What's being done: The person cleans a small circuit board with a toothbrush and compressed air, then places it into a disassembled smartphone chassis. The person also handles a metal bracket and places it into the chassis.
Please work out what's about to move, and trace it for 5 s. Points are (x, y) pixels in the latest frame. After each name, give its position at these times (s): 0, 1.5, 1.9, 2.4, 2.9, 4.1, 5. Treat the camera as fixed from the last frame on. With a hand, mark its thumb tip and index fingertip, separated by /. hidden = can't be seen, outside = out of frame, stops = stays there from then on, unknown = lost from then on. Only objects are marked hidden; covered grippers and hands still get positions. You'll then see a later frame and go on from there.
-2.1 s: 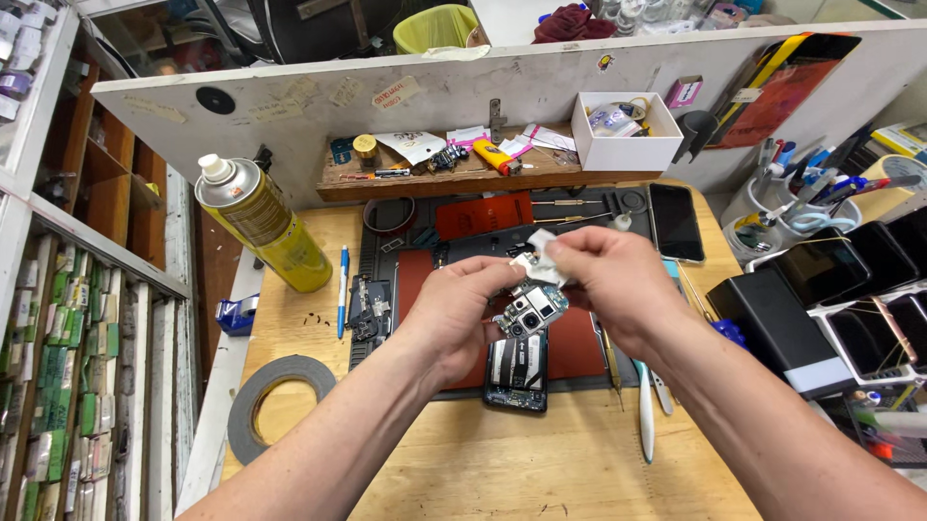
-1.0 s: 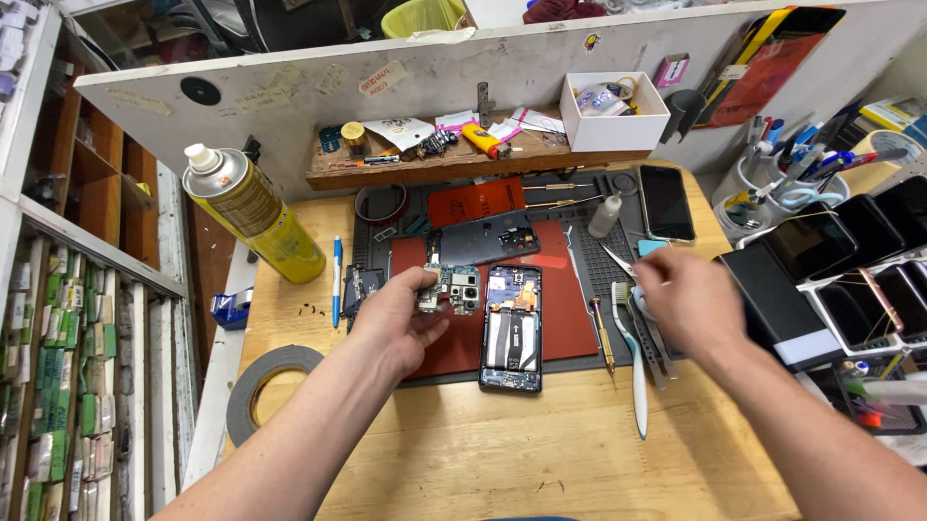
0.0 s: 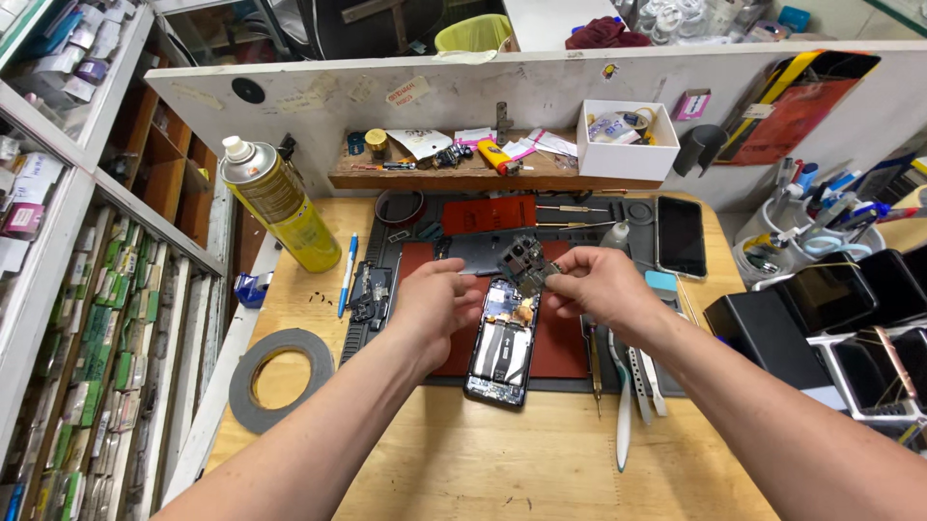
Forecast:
small circuit board with cameras: (527, 266) (518, 299) stops
open smartphone chassis: (504, 342) (491, 326) stops
left hand: (461, 284)/(461, 263) (494, 309)/(499, 304) (481, 314)/(495, 301) (485, 323)/(492, 311) (487, 319)/(496, 297) (483, 320)/(494, 297) (479, 329)/(500, 307)
right hand: (549, 279)/(550, 283) (539, 296)/(539, 288) (537, 295)/(539, 285) (534, 293)/(536, 279) (536, 293)/(539, 281) (534, 306)/(551, 287) (532, 309)/(548, 290)

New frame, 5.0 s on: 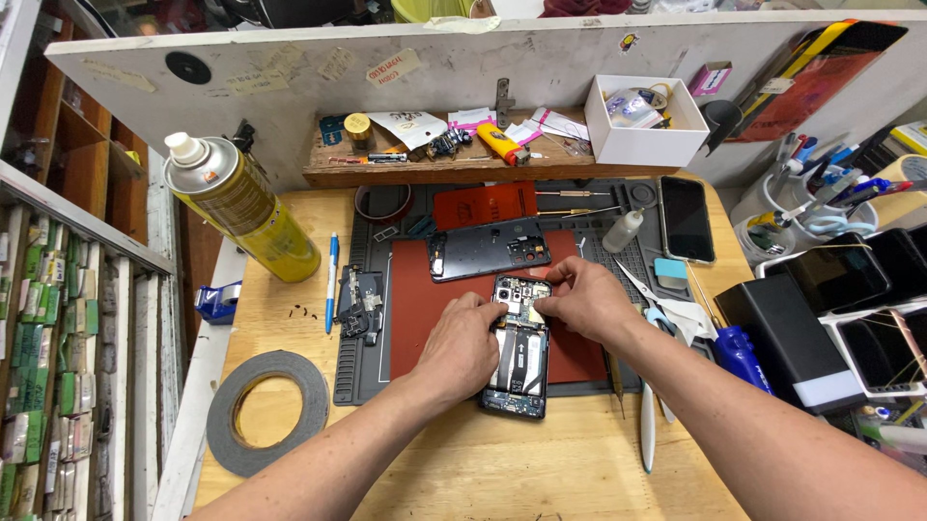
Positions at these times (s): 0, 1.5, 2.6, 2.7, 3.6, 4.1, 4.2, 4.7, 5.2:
small circuit board with cameras: (521, 300) (522, 299) (523, 269) (525, 271) (525, 271) (526, 269) (527, 271) (527, 295) (531, 287)
open smartphone chassis: (517, 346) (516, 343) (525, 322) (526, 324) (523, 327) (521, 327) (520, 328) (518, 347) (522, 339)
left hand: (484, 336)/(504, 309) (481, 317)/(480, 312) (506, 293)/(517, 288) (508, 293)/(519, 290) (516, 291)/(515, 290) (519, 286)/(517, 285) (517, 289)/(520, 285) (532, 327)/(514, 303) (507, 321)/(518, 299)
right hand: (537, 308)/(551, 285) (553, 297)/(556, 290) (543, 284)/(541, 281) (543, 284)/(543, 282) (544, 282)/(543, 283) (544, 276)/(542, 286) (543, 276)/(544, 289) (544, 298)/(538, 308) (549, 304)/(542, 298)

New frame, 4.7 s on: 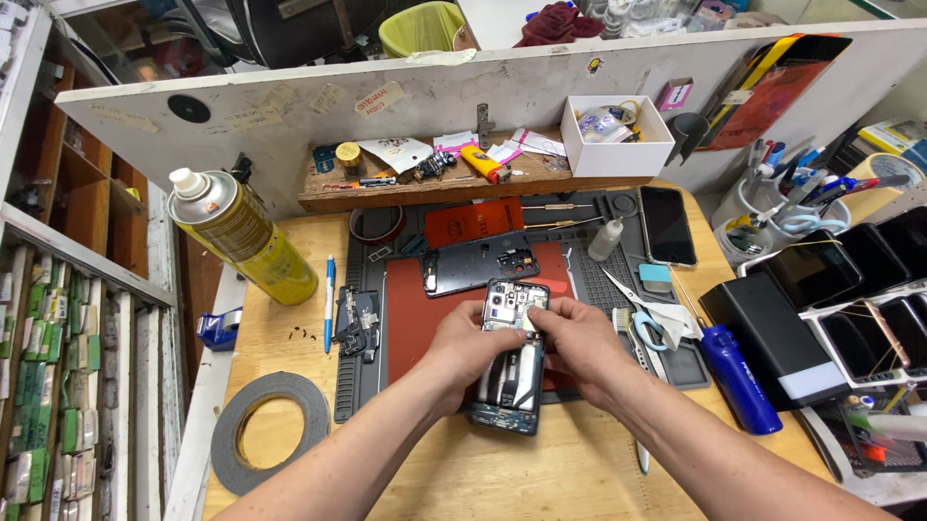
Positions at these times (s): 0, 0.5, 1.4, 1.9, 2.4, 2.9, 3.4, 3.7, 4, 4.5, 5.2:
small circuit board with cameras: (516, 307) (520, 299) (522, 301) (521, 306) (522, 286) (528, 288) (535, 286) (531, 290) stops
open smartphone chassis: (510, 357) (514, 349) (513, 350) (507, 352) (515, 338) (519, 340) (531, 341) (535, 347) stops
left hand: (522, 337)/(504, 315) (498, 332)/(508, 311) (499, 330)/(508, 315) (501, 332)/(510, 318) (507, 313)/(512, 308) (508, 309)/(513, 311) (508, 305)/(523, 314) (503, 300)/(524, 306) (501, 305)/(520, 310) (496, 291)/(513, 303) (500, 290)/(518, 300)
right hand: (533, 309)/(528, 319) (538, 314)/(531, 309) (537, 316)/(534, 311) (542, 322)/(535, 307) (534, 311)/(529, 299) (535, 308)/(532, 302) (533, 306)/(536, 295) (530, 305)/(531, 298) (529, 309)/(530, 299) (535, 300)/(523, 284) (542, 298)/(527, 286)

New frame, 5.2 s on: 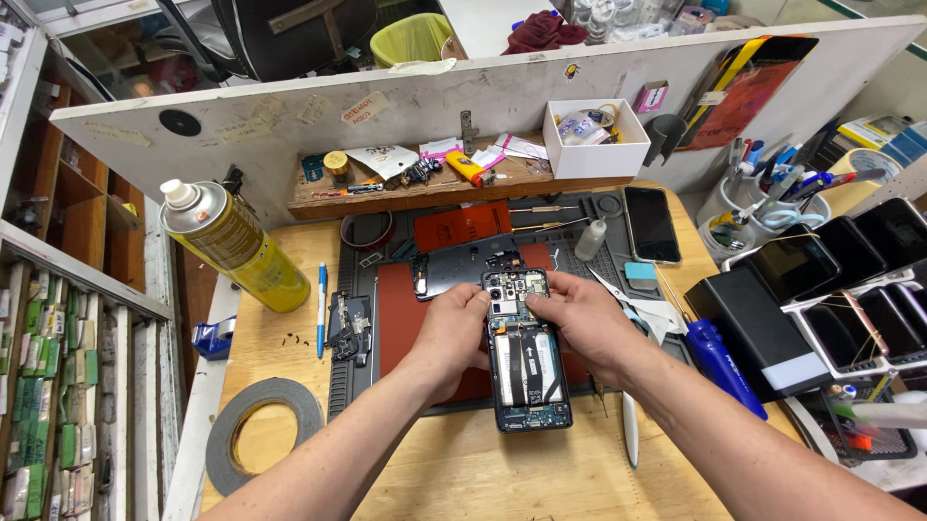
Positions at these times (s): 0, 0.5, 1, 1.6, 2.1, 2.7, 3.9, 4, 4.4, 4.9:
small circuit board with cameras: (516, 294) (512, 298) (515, 318) (508, 314) stops
open smartphone chassis: (526, 349) (523, 349) (492, 354) stops
tiny dark metal bracket: hidden hidden hidden hidden hidden hidden (500, 279) (499, 286) (504, 293) (502, 320)
left hand: (486, 291)/(505, 301) (482, 298)/(498, 309) (470, 304)/(480, 314) (465, 278)/(462, 269) (474, 262)/(467, 257) (472, 259)/(473, 244) (489, 286)/(490, 279) (487, 290)/(490, 283) (491, 303)/(502, 292) (492, 320)/(500, 285)
right hand: (527, 297)/(514, 287) (528, 300)/(518, 293) (523, 325)/(530, 318) (528, 320)/(543, 309) (540, 308)/(542, 308) (537, 308)/(539, 307) (517, 279)/(504, 280) (514, 284)/(499, 283) (509, 304)/(501, 303) (509, 324)/(507, 324)

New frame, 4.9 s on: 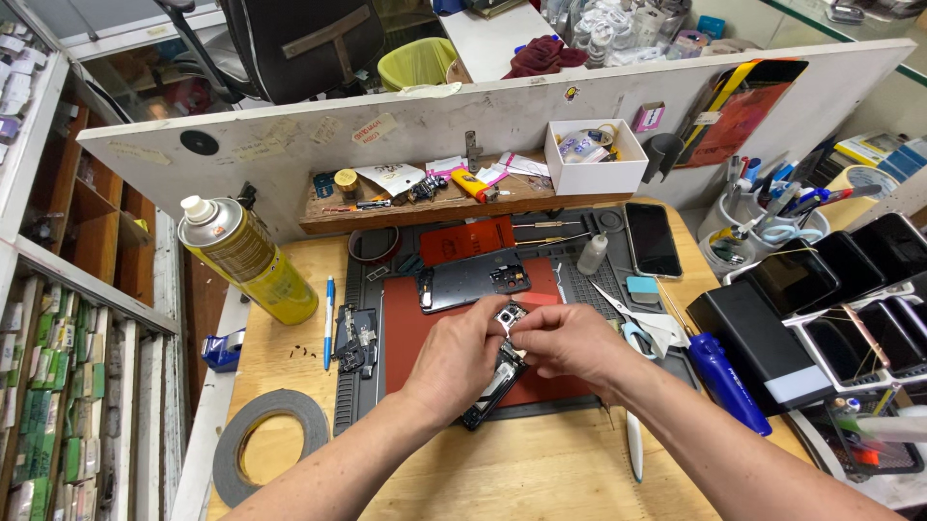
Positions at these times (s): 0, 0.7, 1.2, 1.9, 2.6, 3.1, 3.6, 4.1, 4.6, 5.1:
left hand: (498, 334)/(506, 300) (491, 335)/(483, 314) (507, 305)/(499, 294) (512, 309)/(503, 296) (513, 309)/(505, 295) (512, 307)/(506, 293) (512, 308)/(507, 295) (507, 317)/(502, 299) (505, 351)/(490, 320) (505, 354)/(490, 321)
right hand: (515, 338)/(514, 339) (533, 319)/(538, 295) (532, 323)/(532, 313) (529, 326)/(530, 313) (531, 320)/(534, 322) (529, 321)/(536, 317) (527, 318)/(533, 316) (525, 319)/(532, 322) (519, 314)/(535, 321) (517, 312)/(536, 318)

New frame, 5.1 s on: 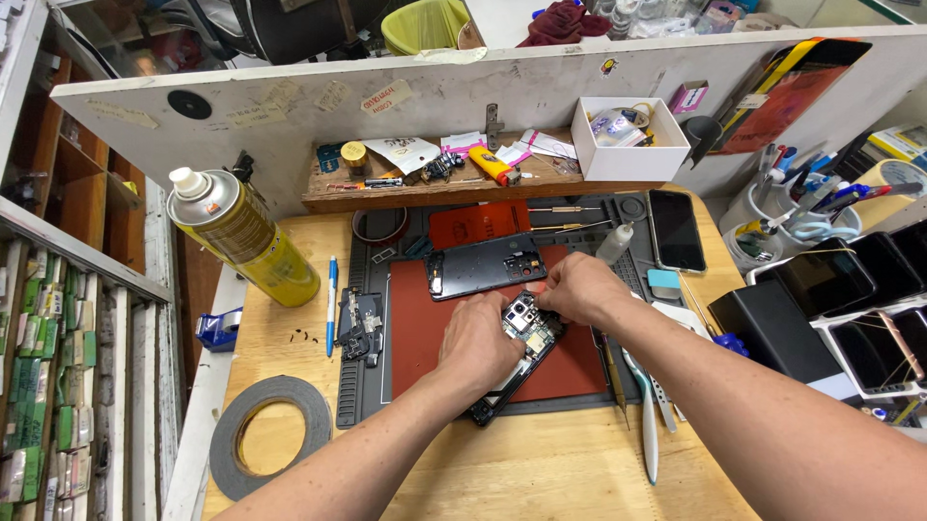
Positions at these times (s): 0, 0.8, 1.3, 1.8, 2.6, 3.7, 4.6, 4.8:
left hand: (520, 347)/(504, 310) (530, 354)/(509, 309) (538, 368)/(504, 311) (538, 376)/(505, 300) (520, 382)/(519, 333) (514, 400)/(511, 322) (519, 394)/(514, 339) (521, 394)/(516, 332)
right hand: (533, 301)/(553, 307) (533, 301)/(551, 306) (548, 309)/(552, 311) (546, 310)/(550, 311) (557, 348)/(550, 321) (551, 366)/(544, 330) (548, 339)/(547, 309) (564, 346)/(556, 322)

